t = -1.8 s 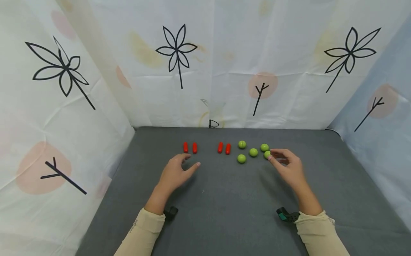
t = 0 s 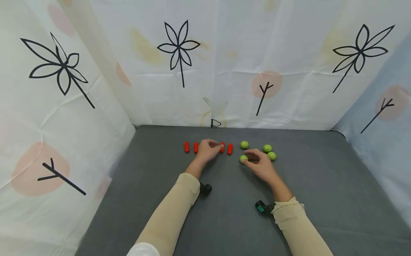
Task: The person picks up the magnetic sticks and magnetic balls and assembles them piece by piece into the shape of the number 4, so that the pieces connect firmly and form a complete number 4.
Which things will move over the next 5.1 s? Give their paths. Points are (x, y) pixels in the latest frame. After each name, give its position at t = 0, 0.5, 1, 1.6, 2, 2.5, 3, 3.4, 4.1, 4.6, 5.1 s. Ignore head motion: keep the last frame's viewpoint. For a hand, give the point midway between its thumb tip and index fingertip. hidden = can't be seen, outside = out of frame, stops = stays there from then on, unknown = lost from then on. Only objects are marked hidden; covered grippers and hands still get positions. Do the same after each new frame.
red magnetic stick: (223, 147) (223, 146) (224, 146) (221, 154) (223, 165) (227, 167) (228, 169) (226, 173) (227, 178) stops
green magnetic ball: (243, 159) (243, 160) (244, 160) (242, 160) (238, 160) (236, 162) (235, 163) (233, 164) (229, 167) stops
left hand: (220, 145) (222, 148) (222, 149) (218, 156) (221, 167) (225, 169) stops
right hand: (243, 157) (242, 159) (243, 160) (241, 159) (238, 161) (235, 162) (235, 162) (232, 163) (229, 166) (230, 166) (234, 159)

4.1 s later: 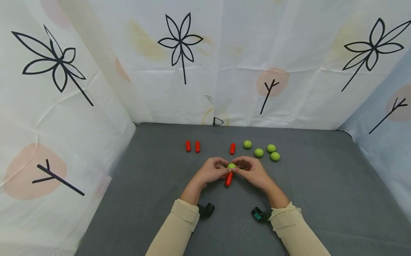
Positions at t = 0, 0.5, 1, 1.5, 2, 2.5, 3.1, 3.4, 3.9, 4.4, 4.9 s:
green magnetic ball: (247, 144) (247, 144) (247, 144) (247, 144) (247, 144) (247, 144) (246, 144) (245, 145) (245, 172) (237, 189) (234, 190)
right hand: (232, 166) (233, 166) (237, 160) (234, 150) (240, 144) (246, 142) (245, 144) (244, 146) (243, 173) (235, 191) (235, 191)

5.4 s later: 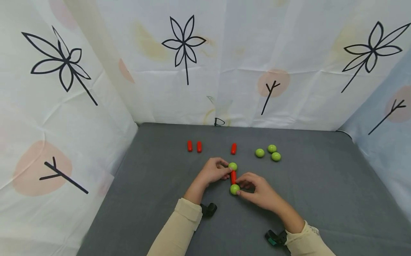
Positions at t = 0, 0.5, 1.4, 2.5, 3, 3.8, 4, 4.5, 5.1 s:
right hand: (235, 189) (233, 186) (231, 187) (231, 188) (232, 188) (233, 187) (236, 179) (236, 157) (234, 148)

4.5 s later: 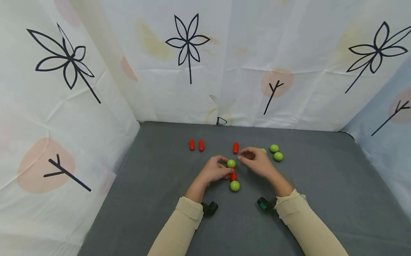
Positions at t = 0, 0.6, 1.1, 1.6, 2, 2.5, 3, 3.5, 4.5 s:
red magnetic stick: (236, 148) (236, 148) (235, 147) (236, 148) (243, 161) (246, 176) (244, 181) stops
right hand: (238, 156) (236, 148) (234, 148) (238, 150) (245, 162) (250, 176) (248, 181) stops

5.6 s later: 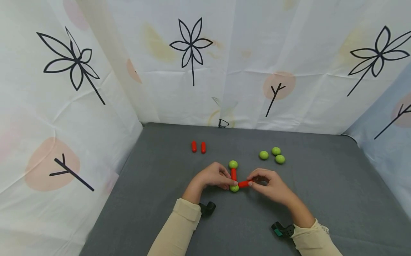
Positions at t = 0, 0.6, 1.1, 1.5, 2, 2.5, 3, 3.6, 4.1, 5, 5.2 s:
green magnetic ball: (263, 155) (263, 155) (263, 155) (263, 155) (259, 157) (258, 161) (260, 172) (258, 181) (258, 182) (258, 185) (258, 186)
right hand: (249, 183) (261, 165) (264, 156) (262, 156) (259, 158) (258, 163) (260, 173) (258, 181) (258, 182) (258, 186) (258, 187)

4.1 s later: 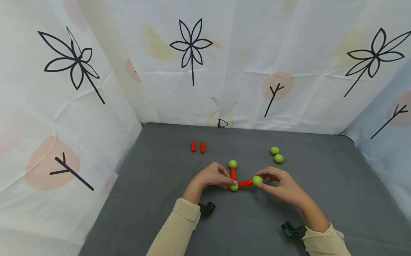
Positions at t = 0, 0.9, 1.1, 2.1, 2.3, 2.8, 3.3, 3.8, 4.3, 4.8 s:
left hand: (233, 184) (233, 184) (233, 184) (233, 184) (233, 184) (233, 184) (233, 183) (220, 163) (204, 148) (200, 142)

